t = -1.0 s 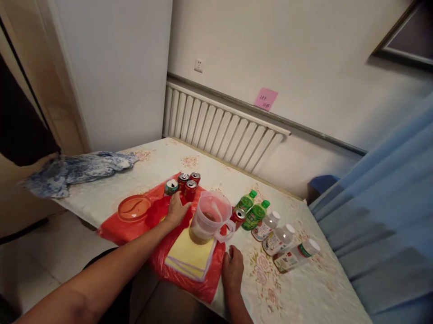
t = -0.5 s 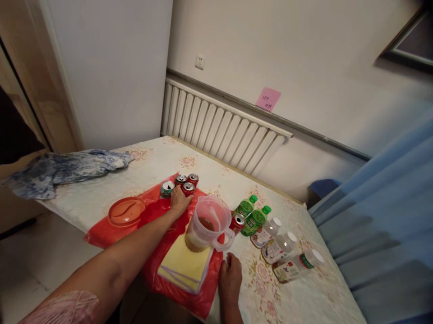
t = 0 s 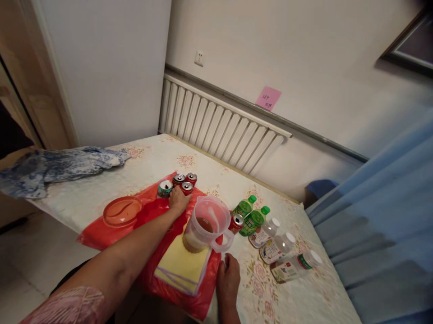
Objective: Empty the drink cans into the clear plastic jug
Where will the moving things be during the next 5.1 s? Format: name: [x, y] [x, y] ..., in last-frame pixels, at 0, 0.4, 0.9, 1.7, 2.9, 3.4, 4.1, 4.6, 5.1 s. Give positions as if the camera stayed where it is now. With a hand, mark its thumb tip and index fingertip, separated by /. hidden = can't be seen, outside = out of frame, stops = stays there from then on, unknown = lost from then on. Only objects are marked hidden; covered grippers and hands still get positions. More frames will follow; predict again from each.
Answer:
red drink can: [186, 191] [187, 191] [176, 190] [162, 245] [161, 249] [161, 253] [161, 252] [162, 251] [162, 248]
left hand: [191, 194]/[182, 189] [192, 192]/[183, 189] [184, 194]/[172, 185] [164, 226]/[167, 221] [166, 257]/[169, 234] [169, 261]/[168, 232] [168, 260]/[168, 230] [167, 255]/[165, 225] [167, 253]/[166, 226]

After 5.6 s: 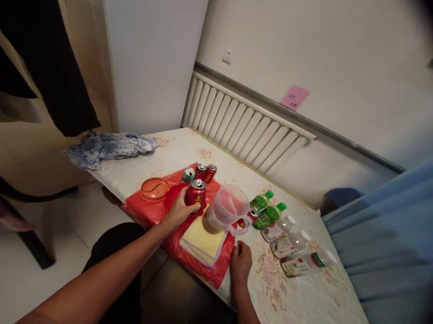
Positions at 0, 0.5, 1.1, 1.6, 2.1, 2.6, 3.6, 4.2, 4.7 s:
clear plastic jug: [226, 209] [226, 209] [226, 209] [226, 209] [223, 205] [223, 203] [221, 200] stops
left hand: [200, 205]/[194, 187] [202, 198]/[199, 183] [196, 197]/[197, 183] [196, 198]/[198, 183] [194, 198]/[198, 184] stops
right hand: [237, 247]/[237, 243] [237, 246]/[237, 243] [237, 244]/[238, 245] [250, 224]/[245, 223] [242, 209]/[242, 224] [244, 196]/[247, 211] [229, 180]/[241, 193] [227, 177]/[239, 188] [227, 177]/[237, 188]

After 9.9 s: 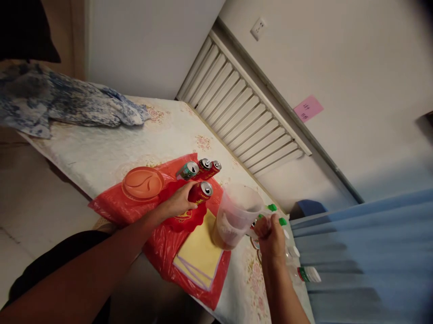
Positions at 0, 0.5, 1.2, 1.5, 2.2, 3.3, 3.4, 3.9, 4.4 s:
red drink can: [200, 193] [199, 192] [195, 182] [185, 172] [167, 183] [226, 282] [229, 283] [250, 276] [257, 254]
clear plastic jug: [235, 217] [232, 216] [229, 201] [209, 190] stops
left hand: [195, 205]/[201, 185] [196, 203]/[199, 183] [194, 193]/[194, 173] [186, 183]/[181, 161] [172, 193]/[162, 171] [219, 305]/[226, 263] [220, 307]/[230, 265] [216, 255]/[219, 243] [211, 245]/[212, 238]
right hand: [275, 213]/[269, 229] [275, 220]/[261, 232] [278, 211]/[260, 221] [250, 197]/[232, 209] [238, 207]/[226, 208] [224, 304]/[228, 267] [226, 304]/[230, 269] [250, 282]/[252, 265] [256, 255]/[260, 247]

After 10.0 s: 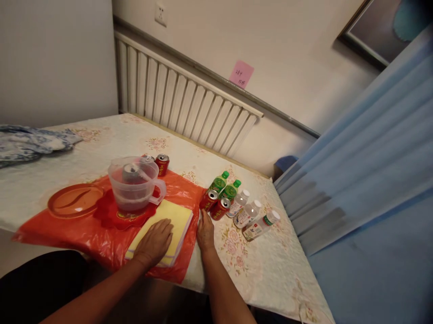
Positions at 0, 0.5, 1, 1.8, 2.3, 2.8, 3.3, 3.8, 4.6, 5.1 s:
right hand: [202, 220]/[201, 208] [202, 220]/[201, 208] [220, 221]/[224, 217] [218, 219]/[223, 213] [219, 221]/[223, 217] [215, 233]/[213, 229] [200, 242]/[196, 242] [201, 242]/[200, 241] [161, 168]/[161, 153] [163, 168]/[162, 158]

